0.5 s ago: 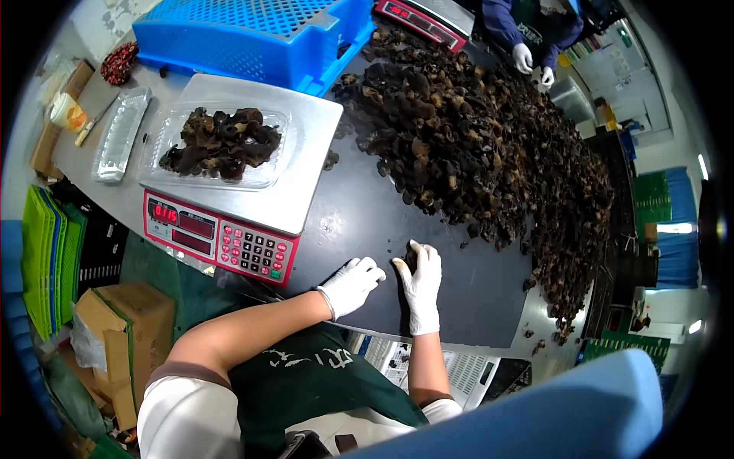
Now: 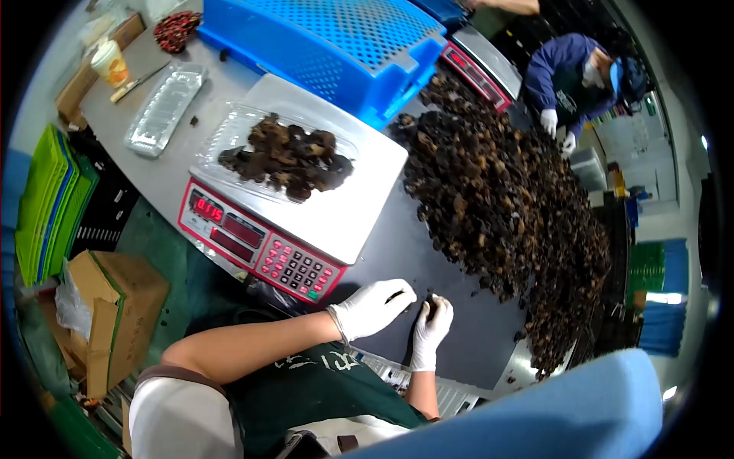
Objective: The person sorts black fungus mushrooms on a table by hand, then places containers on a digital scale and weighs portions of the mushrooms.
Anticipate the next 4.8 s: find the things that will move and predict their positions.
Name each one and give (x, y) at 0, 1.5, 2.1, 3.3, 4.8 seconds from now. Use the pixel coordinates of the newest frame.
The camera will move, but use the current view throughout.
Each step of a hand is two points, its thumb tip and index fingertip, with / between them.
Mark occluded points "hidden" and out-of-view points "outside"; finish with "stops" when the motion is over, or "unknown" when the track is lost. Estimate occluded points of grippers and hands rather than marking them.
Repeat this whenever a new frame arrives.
handful of black fungus pieces: hidden hidden hidden (459, 294) (430, 279)
left hand: (411, 296)/(411, 300) (313, 118)/(302, 90) (375, 283)/(381, 252) (398, 263)/(404, 254) (423, 280)/(422, 279)
right hand: (427, 303)/(435, 297) (393, 256)/(398, 249) (409, 281)/(413, 269) (468, 292)/(475, 283) (443, 288)/(443, 283)

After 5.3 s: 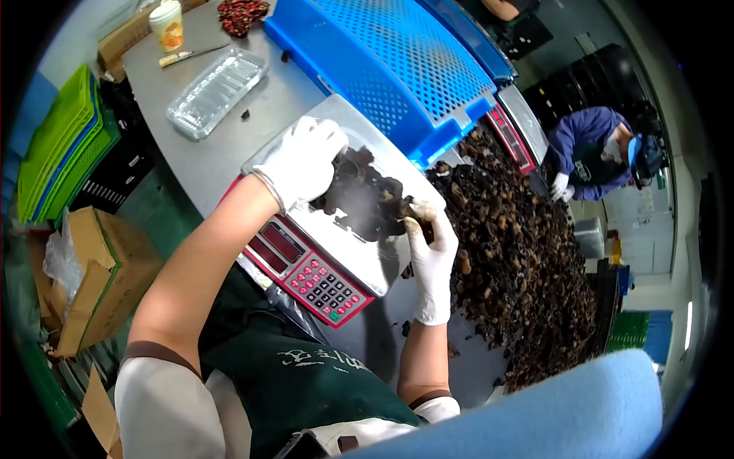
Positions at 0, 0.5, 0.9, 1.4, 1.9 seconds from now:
clear plastic tray of black fungus: (353, 195) (353, 195) (345, 189) (364, 148) (395, 62)
left hand: (317, 157)/(336, 147) (284, 135)/(306, 107) (274, 162)/(282, 144) (286, 132)/(294, 125) (346, 63)/(341, 54)
right hand: (408, 221)/(414, 209) (447, 264)/(455, 248) (430, 281)/(433, 269) (432, 203)/(433, 192) (451, 143)/(447, 134)

